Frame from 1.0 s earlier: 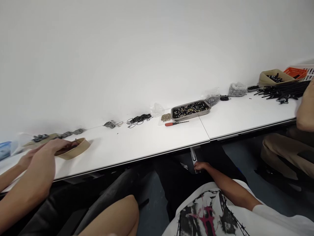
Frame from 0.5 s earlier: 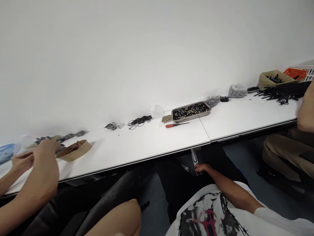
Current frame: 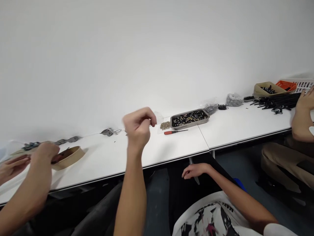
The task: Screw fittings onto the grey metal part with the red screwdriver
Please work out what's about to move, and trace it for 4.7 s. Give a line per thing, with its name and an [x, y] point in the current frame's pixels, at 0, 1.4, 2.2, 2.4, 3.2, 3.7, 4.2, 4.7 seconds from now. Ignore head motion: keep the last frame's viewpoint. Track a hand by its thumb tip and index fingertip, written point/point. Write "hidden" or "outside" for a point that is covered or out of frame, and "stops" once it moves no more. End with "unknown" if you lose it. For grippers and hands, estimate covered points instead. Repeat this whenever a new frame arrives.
left hand: [153, 123]/[157, 126] [170, 133]/[167, 131] [169, 133]/[168, 131] [170, 133]/[168, 131] [170, 133]/[168, 131] [170, 133]/[169, 131] stops
right hand: [186, 178]/[183, 178] [198, 118]/[196, 117] [197, 111]/[194, 109] [191, 109]/[188, 108] [186, 115]/[182, 117] [184, 115]/[180, 115] [184, 112]/[181, 114] [182, 112]/[180, 113]

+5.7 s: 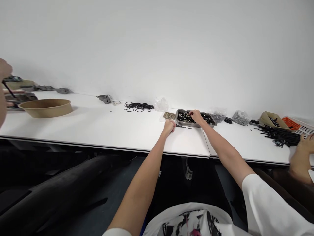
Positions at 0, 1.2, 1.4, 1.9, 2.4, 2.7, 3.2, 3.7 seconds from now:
small black fitting: hidden [186, 116] [180, 124] [181, 126] [181, 128] [180, 128] [180, 127] [177, 128]
left hand: [174, 126]/[174, 124] [177, 124]/[178, 123] [180, 124]/[179, 124] [182, 128]/[180, 126] [182, 126]/[178, 126] [183, 127]/[178, 126] [182, 127]/[178, 126] [176, 123]/[175, 122]
right hand: [192, 115]/[188, 116] [188, 118]/[185, 112] [182, 125]/[180, 120] [181, 125]/[183, 123] [189, 120]/[190, 126] [189, 127]/[190, 124] [187, 122]/[194, 127] [185, 122]/[192, 128]

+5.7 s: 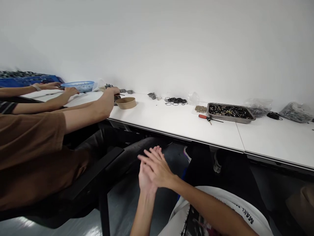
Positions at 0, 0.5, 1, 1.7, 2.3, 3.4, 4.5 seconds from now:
left hand: [148, 158]/[162, 145] [154, 137]/[174, 120] [160, 136]/[179, 118] [164, 136]/[180, 119] [166, 136]/[180, 119] [176, 141]/[185, 138] [170, 161]/[170, 158]
right hand: [144, 165]/[139, 156] [226, 116]/[196, 108] [234, 118]/[205, 106] [236, 119]/[205, 108] [230, 118]/[207, 107] [174, 145]/[169, 134] [166, 165]/[161, 156]

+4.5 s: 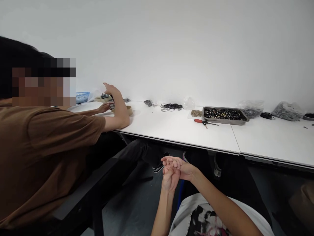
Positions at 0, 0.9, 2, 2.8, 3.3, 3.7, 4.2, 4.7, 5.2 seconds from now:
left hand: [170, 165]/[171, 162] [168, 167]/[169, 168] [163, 168]/[163, 171] [162, 169]/[163, 171] [170, 171]/[166, 170] [166, 167]/[166, 170] [169, 171]/[164, 169] [165, 168]/[166, 171] [167, 170]/[165, 172]
right hand: [167, 170]/[161, 161] [166, 173]/[162, 164] [161, 176]/[162, 172] [163, 178]/[163, 173] [164, 171]/[165, 171] [164, 175]/[166, 172] [164, 173]/[165, 171] [164, 178]/[167, 173] [164, 178]/[166, 174]

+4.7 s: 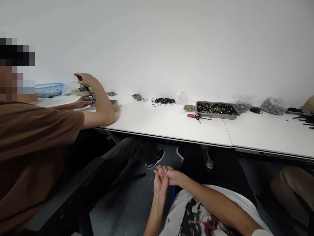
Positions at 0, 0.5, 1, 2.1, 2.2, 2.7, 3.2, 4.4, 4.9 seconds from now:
left hand: [156, 165]/[157, 168] [158, 167]/[156, 169] [160, 169]/[157, 168] [162, 168]/[158, 163] [161, 172]/[159, 162] [148, 174]/[152, 166] [159, 178]/[156, 180] [174, 120]/[197, 116] [173, 120]/[174, 116]
right hand: [155, 175]/[158, 170] [155, 176]/[158, 171] [157, 174]/[157, 171] [155, 166]/[155, 169] [156, 160]/[156, 167] [146, 184]/[136, 181] [148, 164]/[146, 171] [236, 123]/[211, 133] [219, 133]/[215, 131]

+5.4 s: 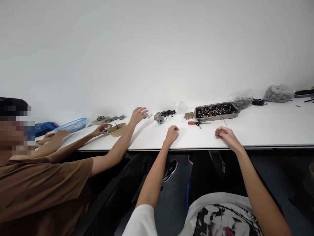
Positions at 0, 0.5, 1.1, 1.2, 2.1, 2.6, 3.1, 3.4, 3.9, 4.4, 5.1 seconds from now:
grey metal part: [159, 118] [159, 118] [158, 118] [158, 117] [164, 122] [196, 124] [217, 127] [222, 128] [215, 132] stops
left hand: [175, 132]/[179, 130] [165, 126]/[163, 122] [165, 124]/[160, 122] [165, 124]/[160, 122] [161, 118]/[162, 121] [191, 122]/[191, 125] [209, 125]/[211, 129] [192, 123]/[193, 123] [198, 125]/[198, 124] [197, 125]/[197, 125] [202, 128]/[198, 126]
right hand: [218, 134]/[216, 133] [218, 134]/[216, 133] [217, 134]/[215, 133] [217, 134]/[215, 133] [217, 134]/[215, 134] [213, 132]/[214, 127] [219, 128]/[219, 126] [224, 130]/[221, 125] [214, 133]/[208, 128] [210, 140]/[210, 124] [211, 142]/[210, 126]

